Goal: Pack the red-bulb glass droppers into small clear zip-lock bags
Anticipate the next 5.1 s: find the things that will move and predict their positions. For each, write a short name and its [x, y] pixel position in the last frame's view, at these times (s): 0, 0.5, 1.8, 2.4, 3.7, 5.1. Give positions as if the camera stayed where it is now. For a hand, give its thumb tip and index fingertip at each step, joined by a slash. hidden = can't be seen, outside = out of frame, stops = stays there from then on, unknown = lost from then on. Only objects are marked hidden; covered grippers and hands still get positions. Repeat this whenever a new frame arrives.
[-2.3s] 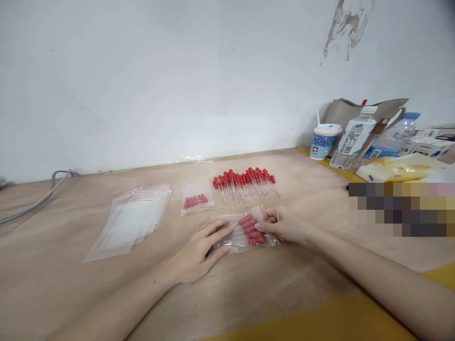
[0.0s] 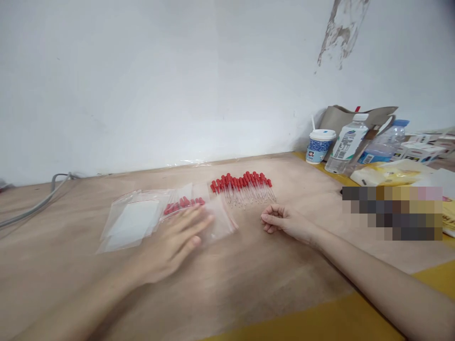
clear zip-lock bag: [210, 223] [240, 237] [241, 236] stops
red-bulb glass dropper: hidden [258, 187] [269, 208] [257, 229] [245, 243] [246, 242]
left hand: [197, 240]/[209, 218] [229, 251]/[235, 228] [225, 254]/[234, 231] [226, 253]/[236, 231] [228, 256]/[238, 238] [226, 254]/[233, 240]
right hand: [261, 217]/[265, 220] [256, 187]/[256, 188] [268, 203]/[272, 196] [272, 231]/[269, 224] [259, 229]/[265, 242] [250, 174]/[251, 173]

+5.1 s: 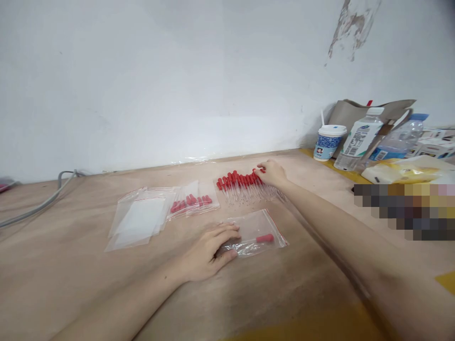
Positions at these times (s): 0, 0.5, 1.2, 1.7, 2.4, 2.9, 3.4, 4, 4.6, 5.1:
red-bulb glass dropper: [264, 177] [270, 169] [276, 224] [270, 230] [265, 233] [255, 238] stops
red-bulb glass dropper: hidden hidden hidden hidden hidden hidden [270, 178] [282, 185] [274, 222] [268, 229]
left hand: [236, 253]/[243, 239] [235, 253]/[243, 237] [237, 254]/[243, 231] stops
right hand: [256, 171]/[257, 170] [266, 159]/[266, 160] [286, 223]/[288, 219] [282, 233]/[281, 227] [279, 232]/[277, 230] [280, 218]/[276, 220] [261, 171]/[264, 169] [284, 165]/[286, 166] [286, 217]/[289, 216] [277, 229]/[280, 229]

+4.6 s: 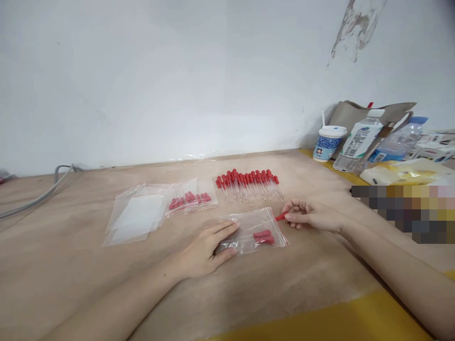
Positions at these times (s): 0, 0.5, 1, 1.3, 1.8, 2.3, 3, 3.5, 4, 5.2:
red-bulb glass dropper: [272, 221] [266, 227] [255, 228] [253, 229] stops
red-bulb glass dropper: hidden hidden hidden hidden hidden [279, 182] [269, 173] [287, 205] [272, 221] [250, 227]
right hand: [284, 216]/[287, 215] [275, 228]/[277, 227] [267, 227]/[265, 225] [272, 223]/[268, 222] [267, 217]/[274, 222] [274, 176]/[274, 176] [268, 156]/[273, 163] [295, 187]/[298, 193] [280, 220]/[280, 218] [276, 186]/[276, 187]

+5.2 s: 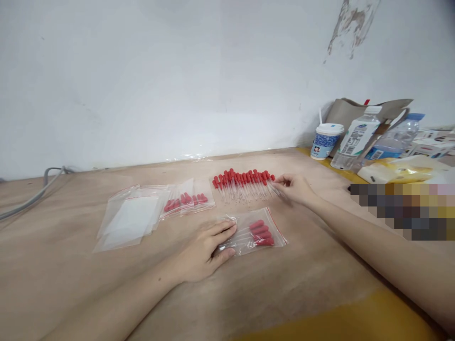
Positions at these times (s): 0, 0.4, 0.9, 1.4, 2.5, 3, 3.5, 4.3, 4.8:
red-bulb glass dropper: hidden [269, 182] [270, 172] [293, 196] [270, 215] [260, 219] [251, 220] [246, 222] [246, 222]
right hand: [274, 185]/[274, 186] [265, 179]/[270, 181] [268, 170]/[273, 178] [287, 191]/[300, 183] [280, 212]/[278, 210] [268, 219]/[263, 212] [261, 214]/[267, 211] [267, 213]/[260, 214] [265, 210]/[263, 210]

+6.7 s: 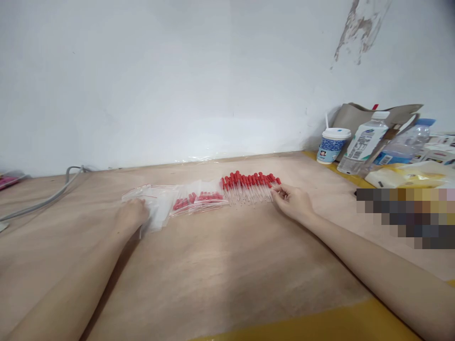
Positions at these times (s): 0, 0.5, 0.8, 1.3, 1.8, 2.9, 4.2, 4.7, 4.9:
clear zip-lock bag: [144, 205] [218, 249] [224, 249] [238, 242] [246, 239] [248, 236] [250, 236] stops
red-bulb glass dropper: hidden hidden [283, 189] [279, 187] [282, 204] [260, 236] [253, 243] stops
red-bulb glass dropper: hidden hidden hidden hidden hidden hidden [284, 186] [288, 203] [283, 206]
left hand: [152, 198]/[149, 194] [230, 232]/[237, 217] [228, 262]/[244, 238] [228, 257]/[240, 243] [237, 256]/[248, 240] [234, 254]/[247, 238] [235, 258]/[249, 242] [236, 258]/[248, 238] [236, 257]/[248, 236]
right hand: [274, 192]/[273, 194] [285, 187]/[287, 188] [281, 185]/[284, 186] [272, 182]/[276, 186] [274, 204]/[285, 184] [272, 239]/[271, 233] [276, 172]/[277, 172] [289, 188]/[292, 184] [286, 196]/[290, 191]

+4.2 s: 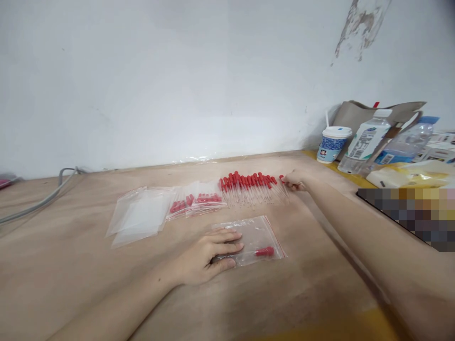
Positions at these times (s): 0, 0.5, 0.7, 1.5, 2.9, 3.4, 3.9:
red-bulb glass dropper: [284, 187] [289, 205] [284, 209] [251, 237] [247, 237] stops
red-bulb glass dropper: hidden hidden hidden hidden [278, 187] [284, 186] [276, 206]
left hand: [234, 264]/[249, 247] [235, 264]/[248, 243] [235, 264]/[248, 241] [234, 257]/[240, 233] [231, 252]/[240, 233] [231, 251]/[240, 234] [231, 251]/[239, 230]
right hand: [276, 172]/[277, 172] [289, 190]/[293, 185] [287, 198]/[290, 192] [263, 235]/[258, 237] [278, 180]/[281, 179] [277, 179]/[278, 179] [282, 198]/[284, 194]

